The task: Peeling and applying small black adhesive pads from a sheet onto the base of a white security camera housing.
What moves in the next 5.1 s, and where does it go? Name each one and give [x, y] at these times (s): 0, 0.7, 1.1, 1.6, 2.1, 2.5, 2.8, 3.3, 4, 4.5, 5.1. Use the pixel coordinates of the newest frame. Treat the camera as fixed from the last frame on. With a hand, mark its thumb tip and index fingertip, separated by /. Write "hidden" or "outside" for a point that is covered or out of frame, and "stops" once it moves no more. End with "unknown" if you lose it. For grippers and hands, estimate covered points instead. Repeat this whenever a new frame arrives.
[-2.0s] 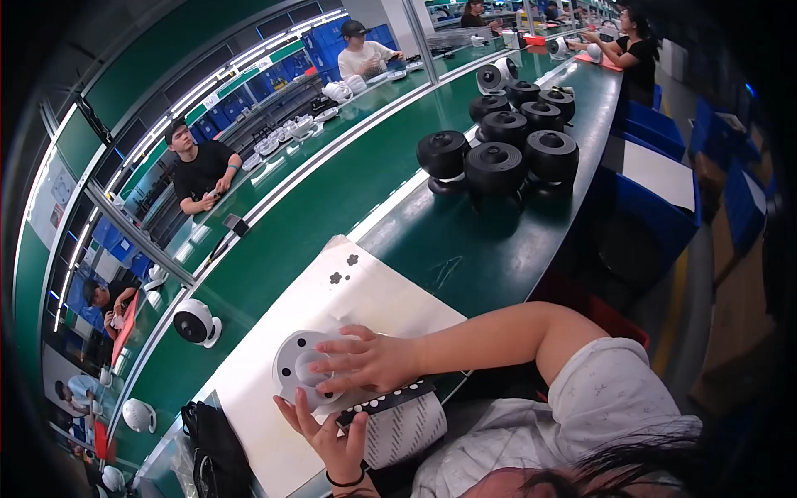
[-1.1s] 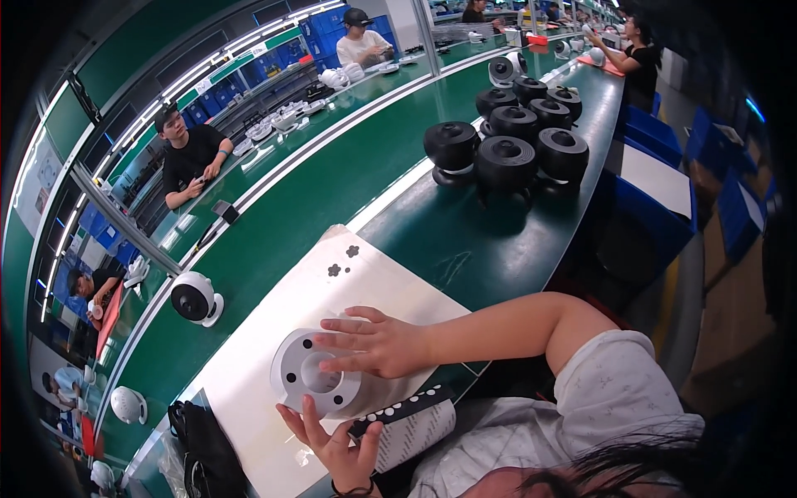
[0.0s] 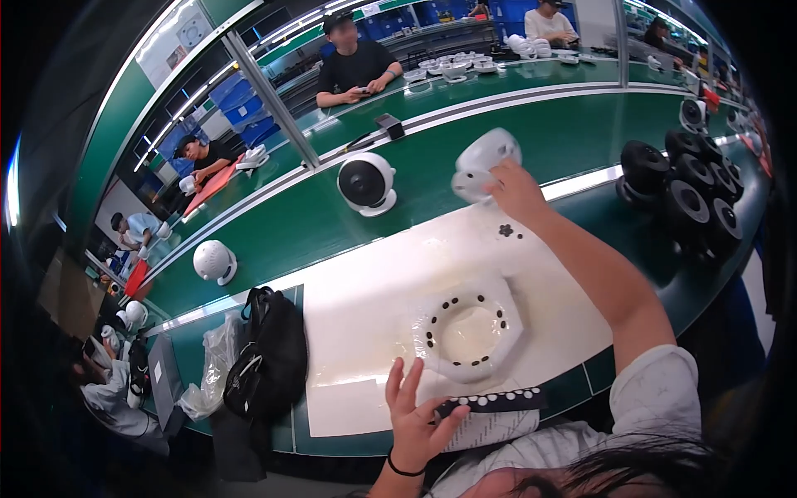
white security camera housing: [486, 166] [574, 145] stops
white security camera housing: [366, 183] [366, 183] [395, 168] [431, 209] [589, 313] [482, 316] [475, 315] [464, 320] [460, 327] [528, 147] [518, 152]
sheet of black adhesive pads: [491, 415] [505, 418] [505, 421] [501, 419] [499, 422] [499, 421] [500, 421] [502, 422] [502, 424] [507, 433] [497, 435]
left hand: [465, 406]/[451, 396] [478, 409]/[466, 399] [477, 421]/[461, 412] [475, 410]/[465, 401] [473, 406]/[465, 395] [474, 409]/[464, 396] [476, 411]/[465, 399] [478, 412]/[466, 401] [476, 413]/[464, 402] [482, 421]/[472, 413] [447, 428]/[458, 413]
right hand: [488, 186]/[490, 180] [447, 232]/[442, 222] [408, 222]/[407, 202] [437, 205]/[441, 206] [479, 305]/[458, 308] [503, 320]/[456, 310] [506, 320]/[456, 310] [506, 319]/[457, 307] [481, 321]/[457, 304] [527, 183]/[521, 174] [493, 203]/[501, 200]

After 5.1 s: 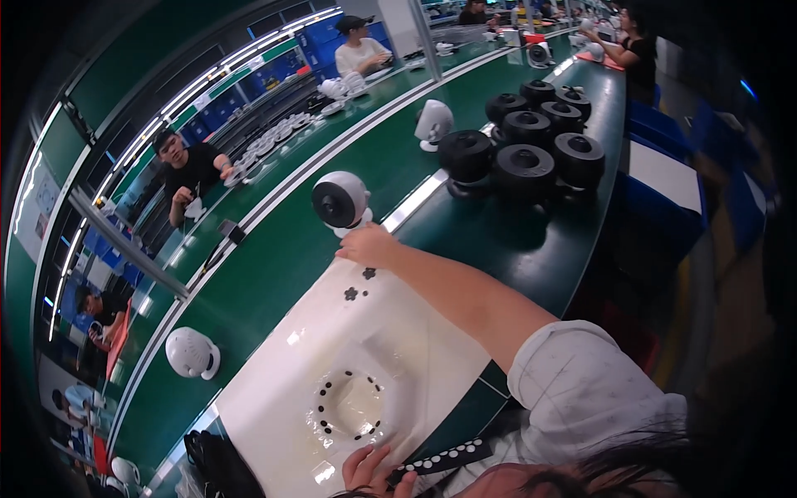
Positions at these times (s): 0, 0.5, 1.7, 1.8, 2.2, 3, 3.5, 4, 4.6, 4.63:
white security camera housing: [341, 203] [393, 159] stops
sheet of black adhesive pads: [446, 466] [414, 467] [404, 474] [413, 476] [447, 465] [444, 465] [446, 466] [446, 466] [447, 472] [444, 473]
left hand: [394, 482]/[396, 465] [395, 465]/[390, 454] [406, 471]/[391, 462] [411, 471]/[395, 469] [413, 471]/[398, 464] [413, 470]/[397, 466] [415, 471]/[400, 467] [412, 474]/[398, 469] [419, 473]/[402, 471] [419, 474]/[402, 472]
right hand: [341, 261]/[349, 253] [700, 415]/[663, 482] unknown

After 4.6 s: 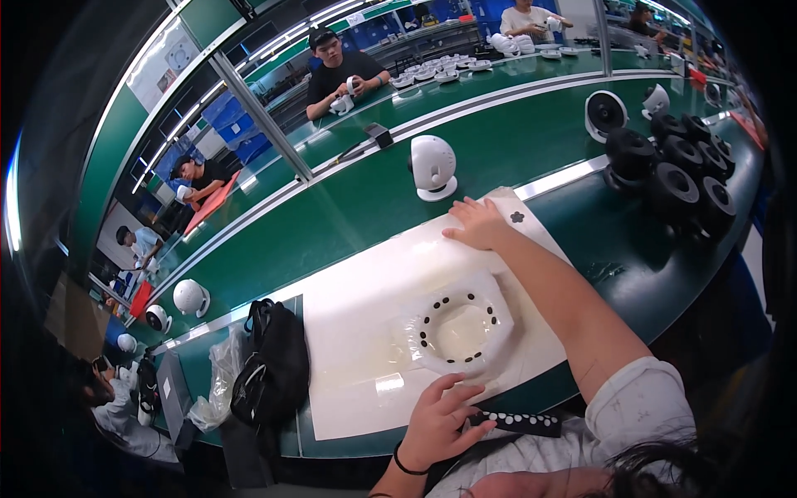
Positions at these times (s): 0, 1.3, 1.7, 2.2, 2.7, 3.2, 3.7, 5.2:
white security camera housing: [433, 167] [465, 322] [457, 321] [450, 312] stops
sheet of black adhesive pads: [511, 430] [494, 420] [489, 420] [501, 415] [495, 409] [489, 401] [493, 413] [499, 418]
left hand: [489, 420]/[475, 412] [467, 403]/[462, 397] [456, 401]/[454, 401] [445, 389]/[439, 384] [448, 410]/[439, 397] [440, 409]/[435, 400] [457, 402]/[450, 395] [490, 410]/[478, 401]
right hand: [446, 233]/[453, 209] [472, 274]/[470, 275] [468, 289]/[449, 275] [505, 420]/[483, 380] [498, 390]/[472, 369] [495, 387]/[490, 360] [491, 407]/[460, 394] [486, 410]/[455, 389]

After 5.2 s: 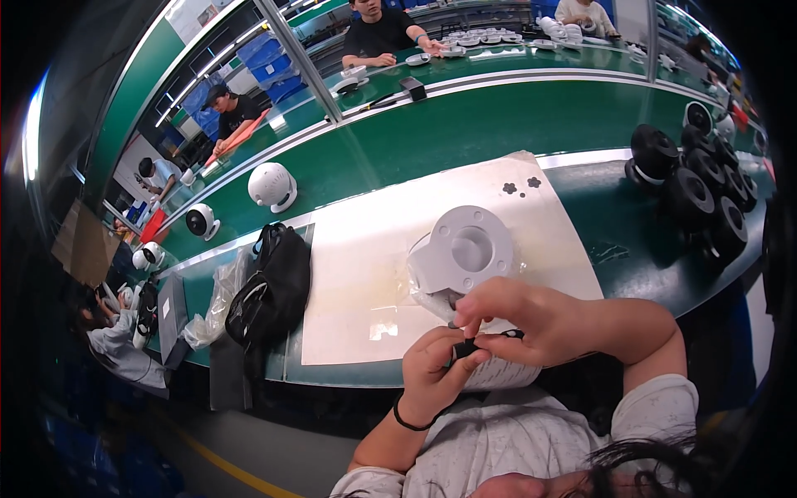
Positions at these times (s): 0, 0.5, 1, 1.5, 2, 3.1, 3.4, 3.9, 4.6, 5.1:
white security camera housing: [462, 254] [462, 254] [462, 263] [458, 258] [463, 269] [459, 260] [461, 259] [468, 255] [476, 248] [477, 246]
sheet of black adhesive pads: [496, 361] [491, 364] [496, 351] [504, 355] [502, 352] [504, 351] [505, 351] [502, 347] [506, 345] [511, 345]
small black adhesive pad: hidden hidden [464, 195] [470, 213] [476, 234] [453, 237] stops
small black adhesive pad: hidden hidden [465, 157] [445, 251] [477, 172] [479, 303] [480, 299] [474, 292] stops
left hand: [486, 356]/[476, 344] [477, 354]/[465, 344] [475, 339]/[458, 331] [476, 345]/[463, 334] [478, 346]/[464, 335] [479, 334]/[468, 328] [482, 334]/[467, 326] [483, 333]/[469, 323] [482, 331]/[480, 321] [485, 327]/[480, 319]
right hand: [485, 347]/[460, 310] [488, 344]/[455, 320] [494, 217]/[469, 151] [505, 248]/[453, 218] [486, 227]/[476, 162] [487, 297]/[490, 292] [488, 297]/[489, 292] [505, 328]/[497, 303] [508, 335]/[505, 322] [512, 322]/[514, 314]

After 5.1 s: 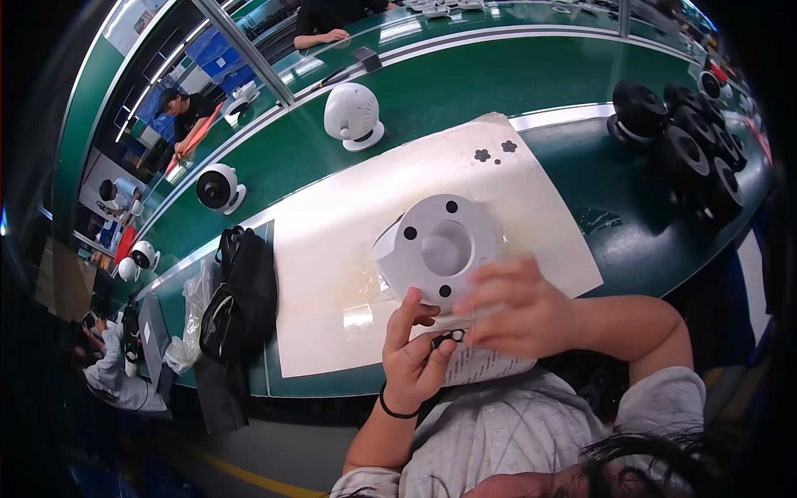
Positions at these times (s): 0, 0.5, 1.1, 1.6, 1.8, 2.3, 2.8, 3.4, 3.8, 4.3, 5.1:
white security camera housing: [436, 251] [437, 248] [441, 245] [455, 197] [446, 85] [493, 51] [616, 61] stops
white security camera housing: [354, 116] [354, 116] [354, 116] [354, 116] [354, 116] [354, 116] [447, 71] [425, 179] [423, 230] [415, 229] [415, 229]
sheet of black adhesive pads: [486, 357] [495, 348] [500, 345] [491, 349] [485, 346] [495, 349] [500, 353] [486, 349] [470, 351] [456, 356] [463, 372]
small black adhesive pad: [451, 207] [451, 207] [451, 207] [468, 152] hidden hidden hidden hidden hidden hidden hidden
small black adhesive pad: [410, 233] [410, 233] [410, 233] [439, 188] hidden hidden hidden hidden hidden hidden hidden
small black adhesive pad: [445, 291] [445, 291] [445, 291] [495, 239] hidden hidden hidden hidden hidden hidden hidden
left hand: [454, 339]/[449, 329] [455, 334]/[448, 325] [459, 330]/[448, 322] [455, 335]/[446, 328] [458, 333]/[447, 331] [467, 346]/[458, 335] [476, 346]/[470, 335] [454, 326]/[449, 324] [414, 334]/[409, 328] [384, 343]/[373, 332] [419, 356]/[413, 340]
right hand: [483, 337]/[485, 331] [494, 271]/[492, 264] [502, 269]/[495, 234] [508, 188]/[493, 190] [497, 131]/[494, 123] [494, 106]/[494, 104] [442, 122]/[446, 99] [453, 130]/[452, 138] [442, 203]/[441, 188] [471, 352]/[447, 304] [453, 359]/[439, 349]

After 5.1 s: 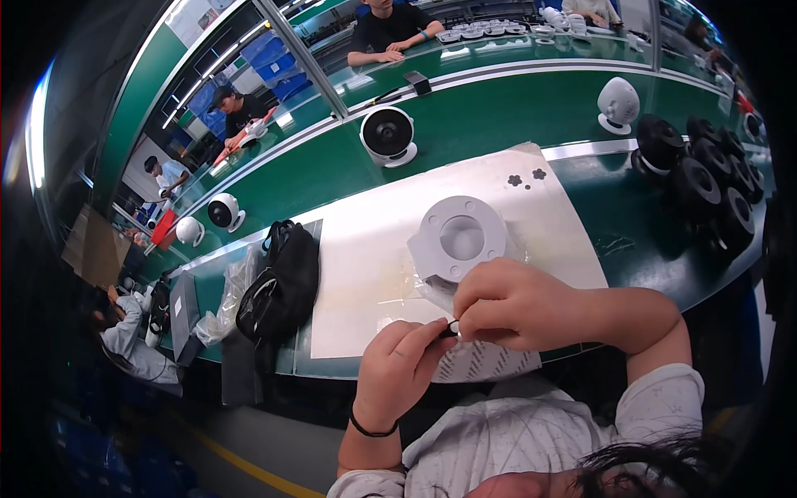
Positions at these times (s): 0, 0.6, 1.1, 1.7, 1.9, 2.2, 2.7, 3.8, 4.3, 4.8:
white security camera housing: [458, 244] [458, 244] [458, 244] [458, 244] [458, 244] [458, 244] [450, 278] [454, 290] [459, 277] [459, 266]
sheet of black adhesive pads: [486, 354] [475, 354] [459, 361] [441, 371] [433, 376] [431, 371] [435, 370] [439, 367] stops
small black adhesive pad: hidden hidden hidden hidden [392, 330] [402, 279] [416, 205] [390, 263] [393, 250] [393, 250]
small black adhesive pad: hidden hidden [429, 316] [384, 315] [371, 344] [386, 271] [409, 164] [370, 203] [382, 257] [407, 307]
left hand: [449, 339]/[446, 322] [438, 344]/[435, 327] [426, 345]/[423, 330] [414, 347]/[409, 337] [406, 354]/[403, 343] [401, 351]/[398, 338] [418, 347]/[415, 338] [425, 351]/[420, 341] [426, 349]/[422, 337] [424, 342]/[421, 331]
right hand: [478, 341]/[468, 327] [466, 345]/[450, 308] [458, 340]/[436, 315] [435, 355]/[384, 326] [413, 365]/[374, 345] [406, 335]/[383, 321] [424, 236]/[405, 173] [393, 263]/[366, 209] [412, 285]/[388, 266] [416, 309]/[417, 306]

